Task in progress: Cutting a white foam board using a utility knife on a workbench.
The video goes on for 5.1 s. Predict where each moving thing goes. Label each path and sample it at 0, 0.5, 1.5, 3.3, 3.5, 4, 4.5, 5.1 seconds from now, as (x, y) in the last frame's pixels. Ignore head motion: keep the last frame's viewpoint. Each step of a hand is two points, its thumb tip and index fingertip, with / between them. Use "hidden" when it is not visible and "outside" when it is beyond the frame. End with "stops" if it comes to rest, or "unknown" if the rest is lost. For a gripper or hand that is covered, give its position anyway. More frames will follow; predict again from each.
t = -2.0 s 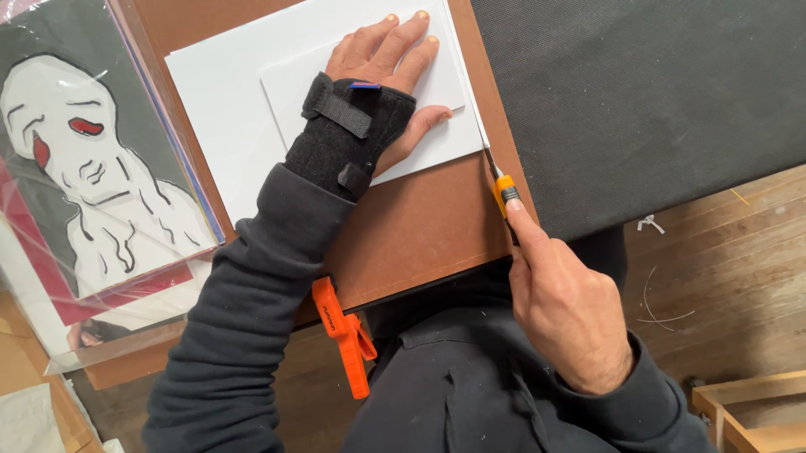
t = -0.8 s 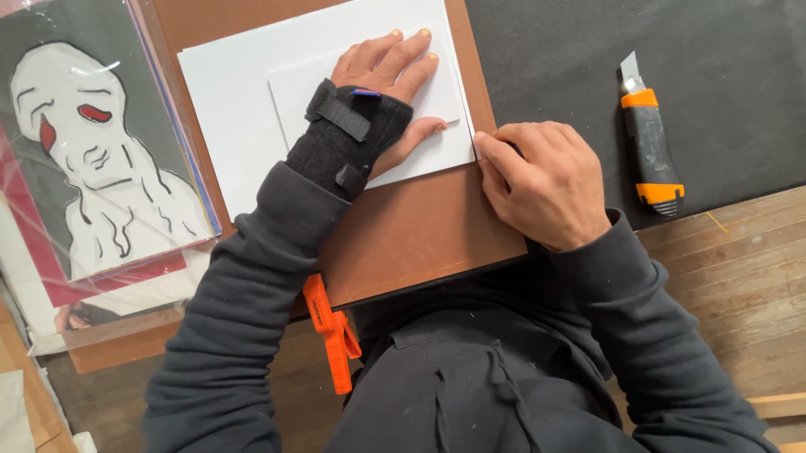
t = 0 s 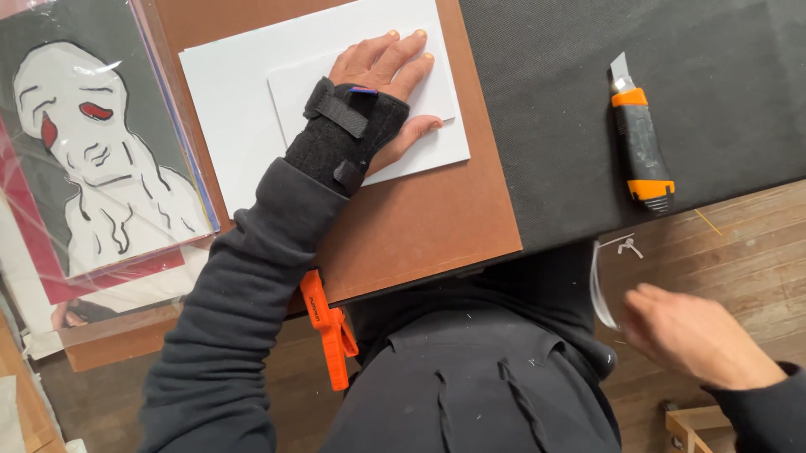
large white sheet stack: (325, 103) (325, 103) (331, 105) (336, 64) (330, 68) (327, 59) (319, 55) (318, 57)
small white foam board: (360, 94) (360, 94) (358, 91) (316, 29) (316, 29) (322, 34) stops
left hand: (434, 124)/(425, 57) (380, 95)/(348, 24) (263, 208)/(215, 171) (287, 210)/(239, 144) (302, 236)/(252, 165) (303, 221)/(267, 160) (293, 220)/(263, 166) (291, 218)/(265, 169)
right hand: (635, 325)/(636, 307) (520, 325)/(517, 312) (466, 73)/(449, 70) outside (445, 160)/(437, 104) (443, 181)/(442, 142) (438, 176)/(436, 138) (438, 176)/(436, 138)

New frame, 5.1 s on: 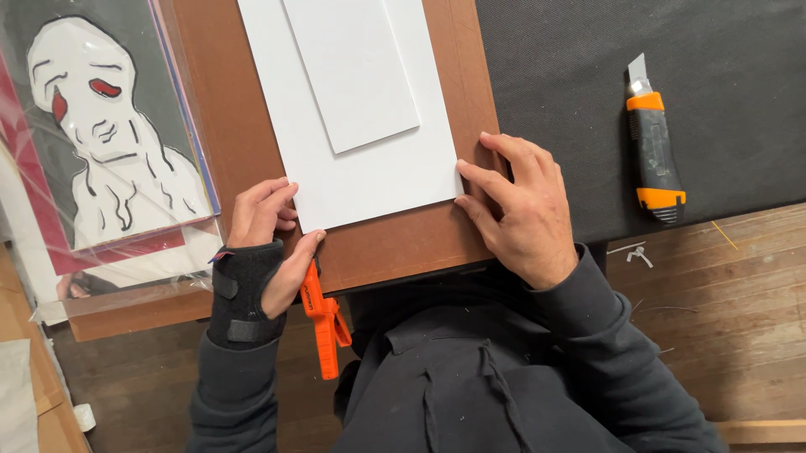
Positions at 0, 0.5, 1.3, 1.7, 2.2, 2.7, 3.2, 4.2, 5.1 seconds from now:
orange and black utility knife: (652, 143) (652, 143) (685, 63) (468, 3) outside outside outside (484, 1) (473, 6)
small white foam board: (351, 58) (358, 60) (358, 60) (365, 60) (360, 59) (358, 62) (358, 59) (365, 63) (381, 65)
left hand: (316, 233)/(294, 186) (324, 152)/(282, 89) (415, 109)/(379, 27) (418, 105)/(383, 20) (417, 112)/(382, 23) (415, 113)/(381, 22) (415, 113)/(381, 21) (423, 118)/(398, 33) (422, 77)/(378, 11)
right hand: (463, 200)/(464, 164) (511, 191)/(528, 158) (663, 101)/(693, 67) (474, 42)/outside (449, 28)/outside (441, 18)/outside (439, 27)/outside (483, 14)/outside (468, 22)/outside

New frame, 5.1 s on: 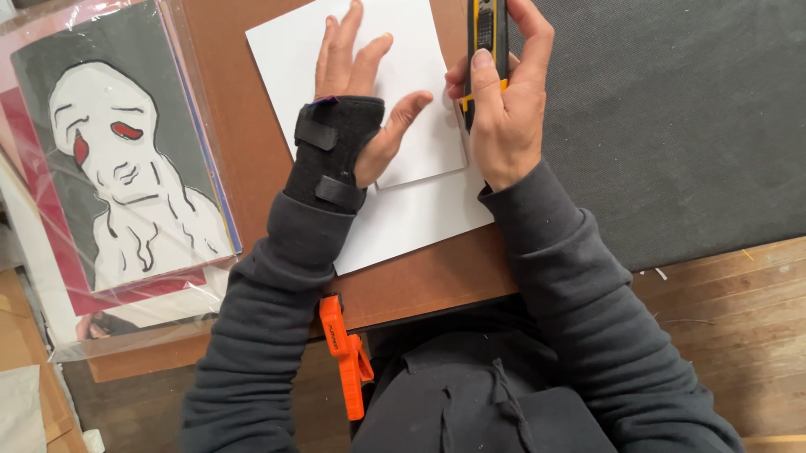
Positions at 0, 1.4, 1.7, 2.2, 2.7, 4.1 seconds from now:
orange and black utility knife: (486, 38) (446, 37) (485, 31) (491, 37) (457, 43) (498, 36)
small white foam board: (397, 98) (387, 96) (382, 93) (382, 93) (378, 98) (394, 103)
left hand: (437, 109)/(393, 46) (421, 91)/(371, 32) (368, 100)/(305, 44) (328, 109)/(268, 63) (334, 161)/(326, 98) (411, 124)/(392, 75)
right hand: (483, 57)/(508, 12) (445, 54)/(462, 7) (481, 47)/(499, 9) (483, 54)/(497, 14) (426, 100)/(427, 77) (466, 72)/(462, 45)

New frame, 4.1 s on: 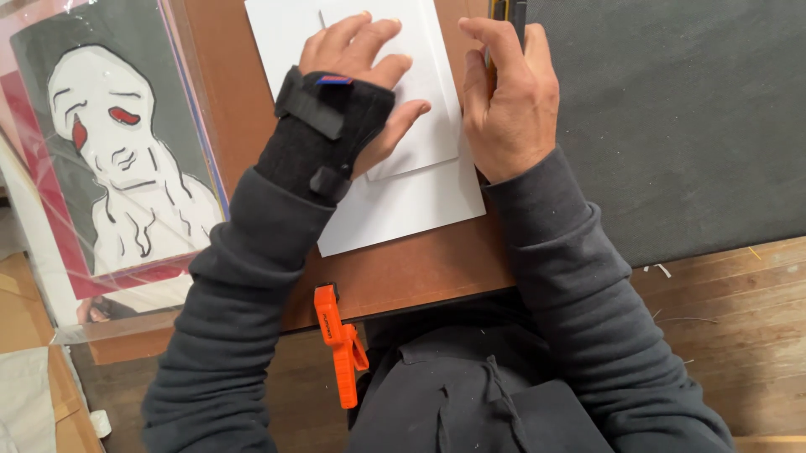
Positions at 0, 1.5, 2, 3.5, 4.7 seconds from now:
orange and black utility knife: (509, 15) (463, 13) hidden (454, 14) (452, 10)
left hand: (417, 108)/(398, 57) (458, 129)/(431, 25) (452, 125)/(427, 27) (462, 127)/(428, 24) (448, 115)/(419, 19)
right hand: (474, 54)/(471, 25) (476, 44)/outside (464, 57)/outside (467, 48)/(460, 0) (462, 51)/outside

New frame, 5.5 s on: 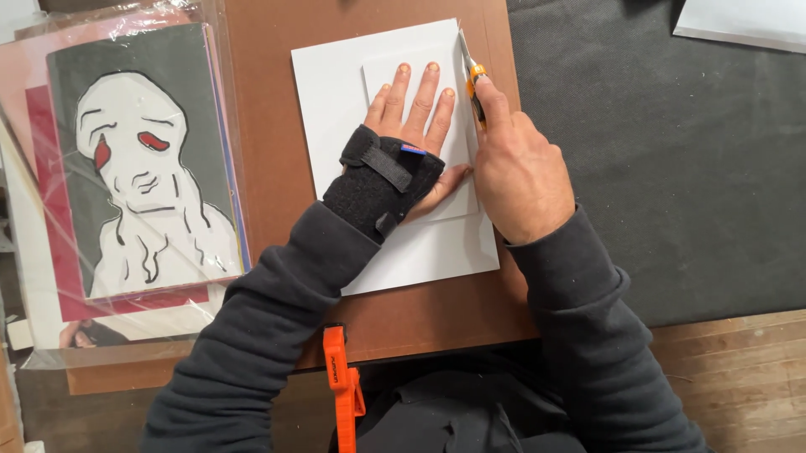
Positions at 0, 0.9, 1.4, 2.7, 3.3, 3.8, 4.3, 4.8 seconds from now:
orange and black utility knife: (476, 91) (485, 106) (487, 114) (497, 157) (504, 190) (507, 208) (511, 223) (514, 239)
right hand: (483, 134)/(489, 80) (487, 141)/(494, 90) (491, 154)/(497, 100) (503, 207)/(509, 151) (508, 235)/(513, 180) (511, 253)/(518, 200) (516, 269)/(520, 218) (518, 288)/(525, 235)

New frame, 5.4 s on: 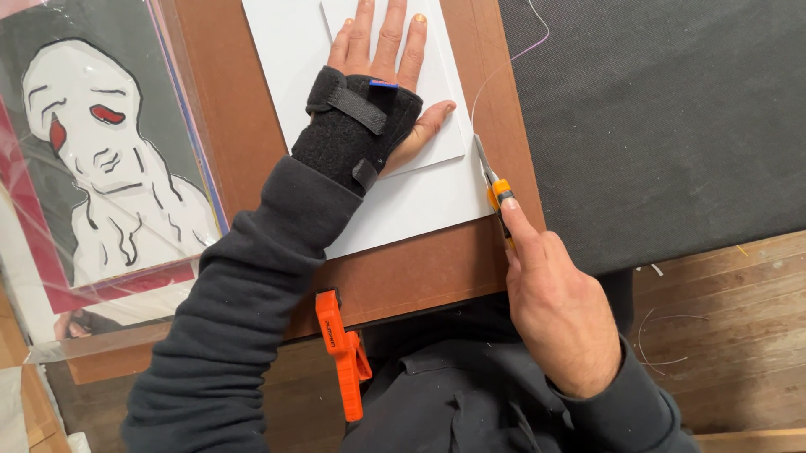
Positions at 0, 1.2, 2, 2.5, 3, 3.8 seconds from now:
orange and black utility knife: (502, 205) (515, 253) (520, 271) (520, 274) (643, 247) (715, 162)
long thin curly offcut strip: (519, 55) (519, 55) (519, 55) (519, 55) (519, 55) (565, 92)
right hand: (512, 258)/(513, 200) (523, 310)/(523, 252) (525, 330)/(531, 275) (527, 335)/(532, 279) (621, 284)/(656, 234) (533, 182)/(545, 182)

